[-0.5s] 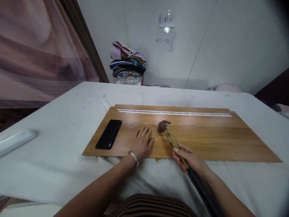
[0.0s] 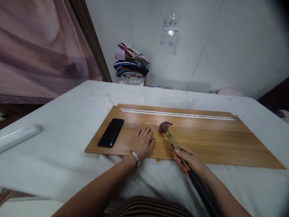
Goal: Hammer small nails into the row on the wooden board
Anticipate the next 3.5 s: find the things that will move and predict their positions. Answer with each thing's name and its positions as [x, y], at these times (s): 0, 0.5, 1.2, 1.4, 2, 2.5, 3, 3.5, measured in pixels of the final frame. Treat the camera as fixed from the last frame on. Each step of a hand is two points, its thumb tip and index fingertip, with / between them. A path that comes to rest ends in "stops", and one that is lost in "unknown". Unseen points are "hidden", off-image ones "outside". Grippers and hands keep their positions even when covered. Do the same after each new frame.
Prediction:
claw hammer with black grip: [185, 163] [183, 164] [184, 163] [183, 161] [181, 161] [184, 161] [184, 158] [185, 157]
left hand: [139, 141]/[140, 134] [140, 141]/[140, 134] [140, 141]/[141, 136] [137, 140]/[139, 138] [119, 130]/[120, 131] [123, 132]/[123, 134] [122, 129]/[123, 131] [121, 128]/[123, 128]
right hand: [161, 151]/[162, 156] [159, 152]/[162, 159] [160, 151]/[162, 157] [160, 152]/[164, 160] [162, 151]/[165, 161] [164, 150]/[166, 159] [164, 149]/[163, 155] [164, 147]/[158, 144]

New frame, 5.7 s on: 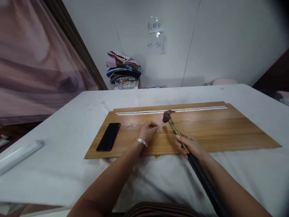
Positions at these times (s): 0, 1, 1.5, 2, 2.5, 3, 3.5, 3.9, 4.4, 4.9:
claw hammer with black grip: [185, 148] [184, 148] [184, 148] [185, 149] [186, 150] [186, 149] [188, 147] [189, 153] [189, 156] [190, 157]
small metal nail: [158, 127] [157, 126] [160, 126] [164, 127] [166, 128] [166, 128] [164, 128] stops
left hand: [146, 128]/[142, 129] [144, 129]/[143, 128] [147, 129]/[145, 124] [149, 131]/[149, 126] [148, 131]/[150, 126] [149, 132]/[151, 127] [150, 133]/[149, 128] [149, 132]/[150, 132] stops
right hand: [162, 137]/[158, 134] [162, 137]/[159, 137] [161, 137]/[159, 138] [162, 137]/[159, 139] [162, 137]/[159, 138] [162, 138]/[160, 139] [162, 139]/[158, 136] [163, 144]/[157, 141] [163, 147]/[166, 153] [163, 146]/[168, 153]

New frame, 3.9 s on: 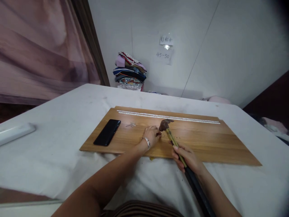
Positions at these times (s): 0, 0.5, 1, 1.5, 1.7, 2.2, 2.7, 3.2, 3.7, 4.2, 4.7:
left hand: [146, 136]/[147, 137] [147, 136]/[147, 137] [146, 137]/[147, 137] [147, 136]/[147, 137] [146, 137]/[147, 137] [147, 137]/[147, 137] [137, 141]/[134, 132] stops
right hand: [160, 148]/[154, 145] [159, 151]/[160, 157] [159, 150]/[162, 158] stops

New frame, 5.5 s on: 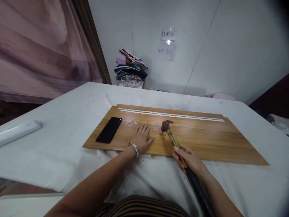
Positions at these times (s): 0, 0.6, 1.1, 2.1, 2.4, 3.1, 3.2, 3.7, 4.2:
left hand: [139, 139]/[135, 130] [138, 140]/[136, 130] [143, 143]/[142, 135] [140, 144]/[137, 144] stops

